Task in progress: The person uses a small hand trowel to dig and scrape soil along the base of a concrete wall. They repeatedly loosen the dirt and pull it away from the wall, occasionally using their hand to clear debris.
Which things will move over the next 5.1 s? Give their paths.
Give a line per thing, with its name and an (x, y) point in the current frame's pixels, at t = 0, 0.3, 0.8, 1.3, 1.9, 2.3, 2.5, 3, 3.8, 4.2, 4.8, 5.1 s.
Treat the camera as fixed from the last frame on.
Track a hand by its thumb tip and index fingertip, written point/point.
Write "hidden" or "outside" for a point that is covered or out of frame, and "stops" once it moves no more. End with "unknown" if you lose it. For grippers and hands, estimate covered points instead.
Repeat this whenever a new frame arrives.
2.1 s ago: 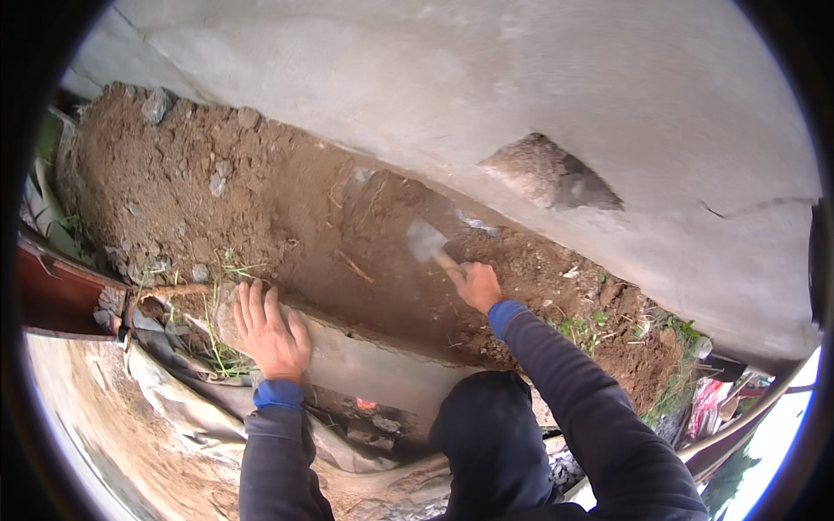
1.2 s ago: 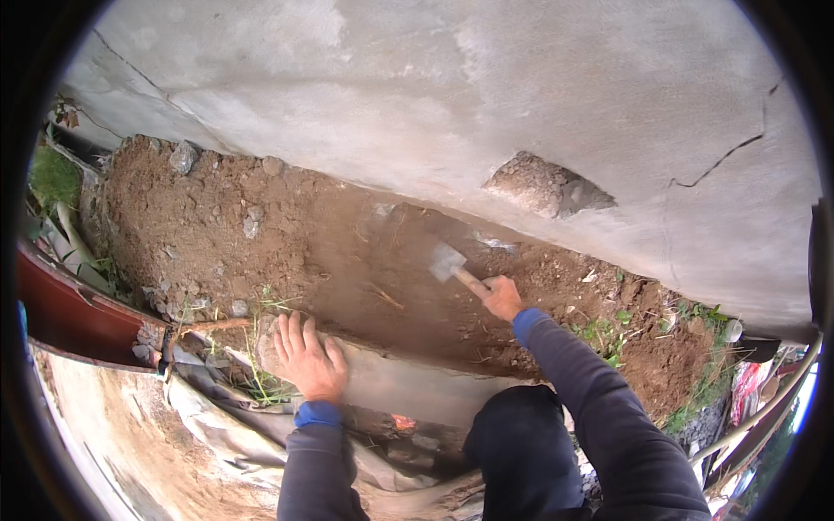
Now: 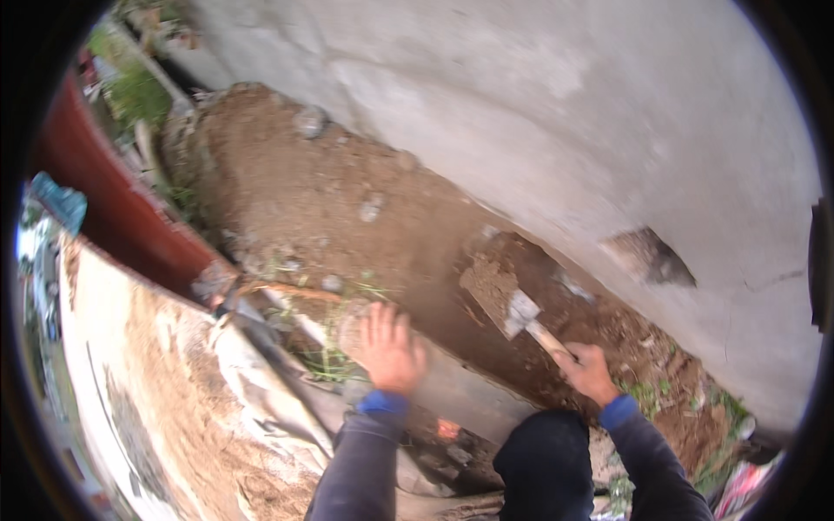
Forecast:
hand trowel with wooden handle: (525, 318) (364, 197) (550, 329) (547, 333) (510, 313) (509, 314) (531, 312) (527, 310) (522, 316) (511, 304) (526, 308) (520, 285)
right hand: (549, 352)/(549, 353) (438, 259)/(444, 258) (564, 344)/(574, 352) (554, 347)/(568, 351) (524, 336)/(536, 339) (523, 340)/(537, 342) (543, 341)/(557, 344) (540, 329)/(554, 337) (533, 341)/(548, 345) (520, 329)/(533, 331) (539, 337)/(555, 339) (554, 327)/(568, 330)

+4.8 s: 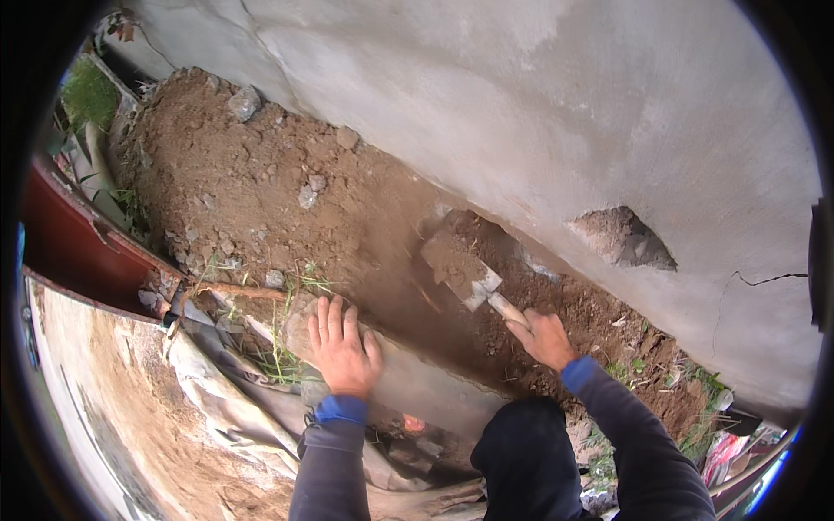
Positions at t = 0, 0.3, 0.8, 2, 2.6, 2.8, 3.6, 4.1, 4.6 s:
hand trowel with wooden handle: (486, 290) (479, 268) (490, 300) (505, 285) (492, 277) (507, 269) (495, 282) (520, 297) (501, 294)
right hand: (502, 321)/(519, 322) (519, 312)/(533, 313) (496, 315)/(510, 322) (510, 335)/(523, 327) (512, 299)/(506, 276) (530, 297)/(524, 270) (516, 311)/(519, 307) (542, 328)/(543, 321) (518, 302)/(531, 326)

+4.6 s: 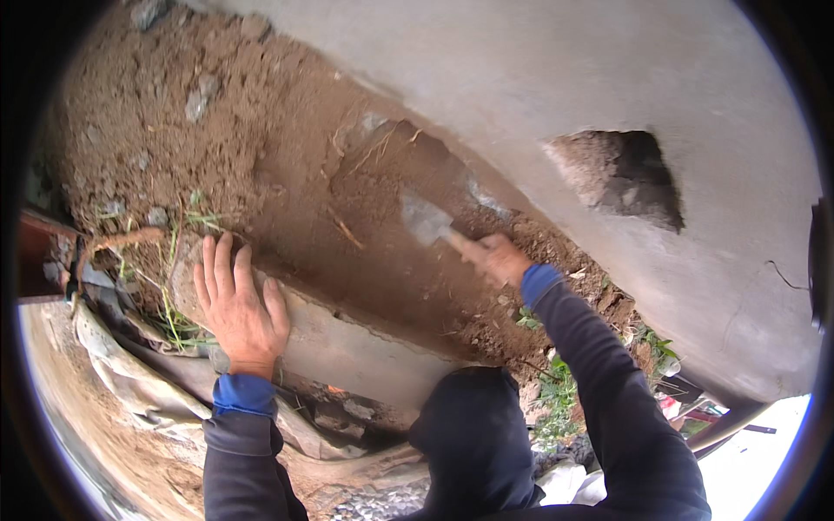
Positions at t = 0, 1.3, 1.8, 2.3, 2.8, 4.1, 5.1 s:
hand trowel with wooden handle: (438, 228) (441, 220) (398, 222) (331, 206) (586, 364) (574, 363) (574, 363)
left hand: (266, 282)/(240, 244) (268, 287)/(244, 247) (264, 283)/(243, 247) (236, 261)/(227, 226) (194, 200)/(190, 152) (178, 224)/(180, 171) (174, 229)/(173, 178)
right hand: (459, 239)/(472, 267) (456, 235)/(464, 260) (419, 255)/(424, 271) (399, 300)/(427, 284) (586, 396)/(591, 398) (410, 177)/(418, 190) (431, 134)/(415, 141)

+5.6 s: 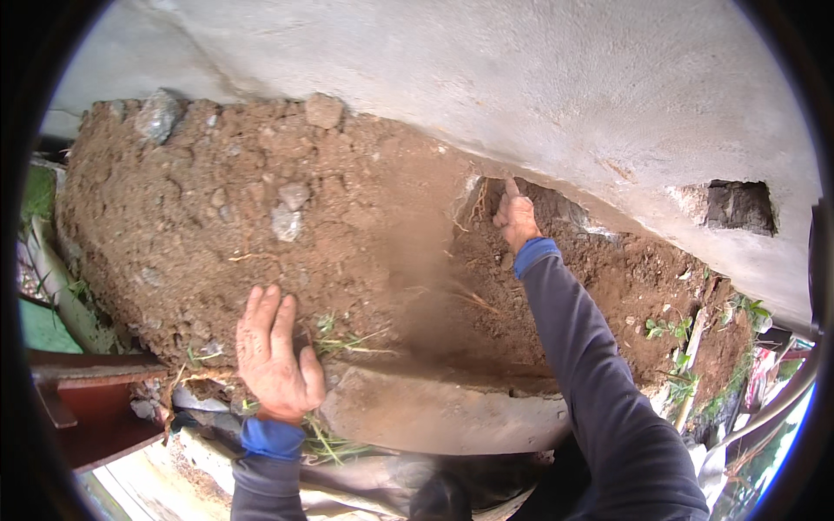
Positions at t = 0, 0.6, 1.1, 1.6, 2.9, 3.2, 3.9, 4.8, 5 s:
hand trowel with wooden handle: (692, 352) (692, 352) (692, 352) (692, 352) (692, 352) (692, 352) (692, 352) (694, 348) (701, 376)
left hand: (304, 348)/(285, 296) (301, 318)/(286, 274) (301, 280)/(285, 238) (321, 312)/(297, 258) (333, 324)/(304, 267) (327, 314)/(300, 259) (345, 298)/(305, 251) (356, 311)/(327, 267) (363, 330)/(336, 287)
right hand: (509, 178)/(509, 201) (683, 291)/(657, 307) (766, 364)/(761, 373) (520, 227)/(520, 238) (478, 235)/(476, 248) (577, 297)/(575, 300) (541, 327)/(535, 315) (687, 382)/(692, 383) (688, 419)/(696, 398)

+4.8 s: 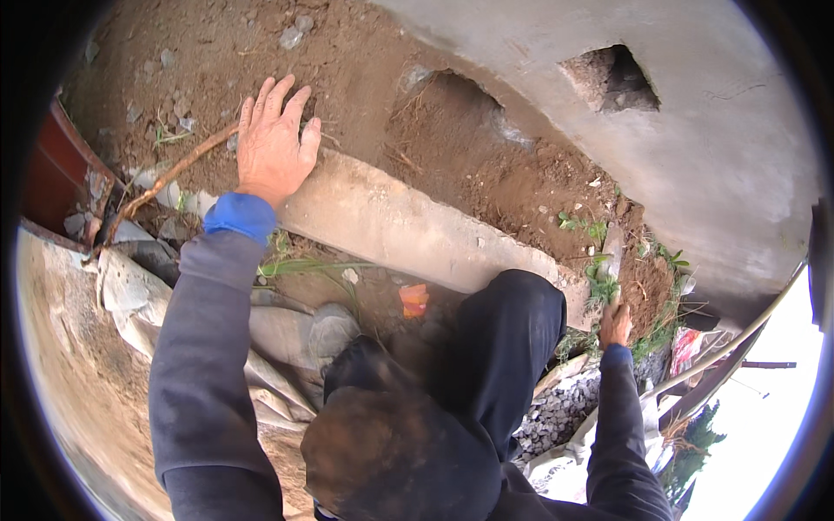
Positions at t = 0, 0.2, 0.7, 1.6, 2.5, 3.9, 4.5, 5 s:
hand trowel with wooden handle: (612, 271) (622, 268) (480, 130) (465, 117) (461, 101) (465, 136) (526, 172) (499, 179)
left hand: (310, 125)/(299, 87) (311, 140)/(300, 103) (313, 144)/(301, 109) (315, 155)/(298, 117) (320, 153)/(299, 116) (313, 153)/(296, 116) (303, 156)/(291, 122) (296, 178)/(288, 133)
right hand: (608, 304)/(614, 310) (616, 314)/(621, 299) (483, 164)/(485, 141) (485, 150)/(476, 131) (456, 125)/(461, 125) (475, 179)/(471, 147) (553, 185)/(554, 185) (512, 191)/(518, 197)

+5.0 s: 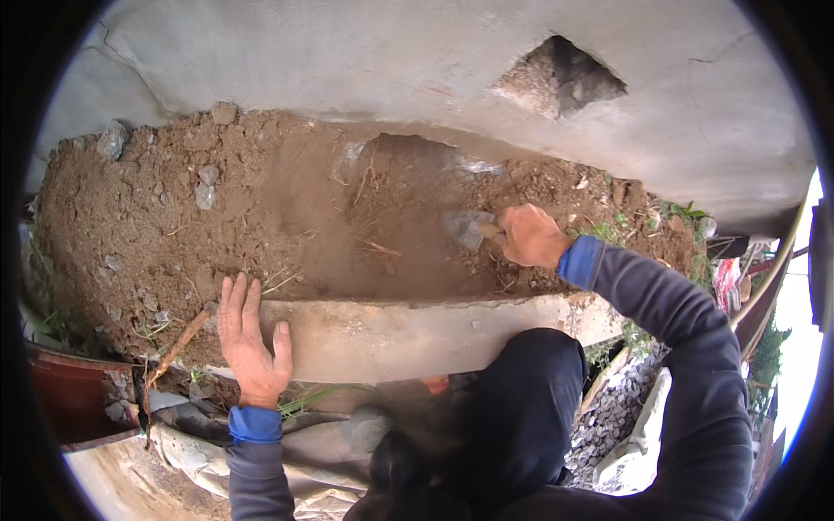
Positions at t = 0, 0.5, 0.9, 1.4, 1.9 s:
hand trowel with wooden handle: (478, 229) (463, 217) (461, 218) (432, 211) (409, 172)
right hand: (496, 235)/(505, 236) (498, 224)/(514, 230) (478, 226)/(483, 213) (459, 231)/(464, 223) (425, 224)/(424, 216)

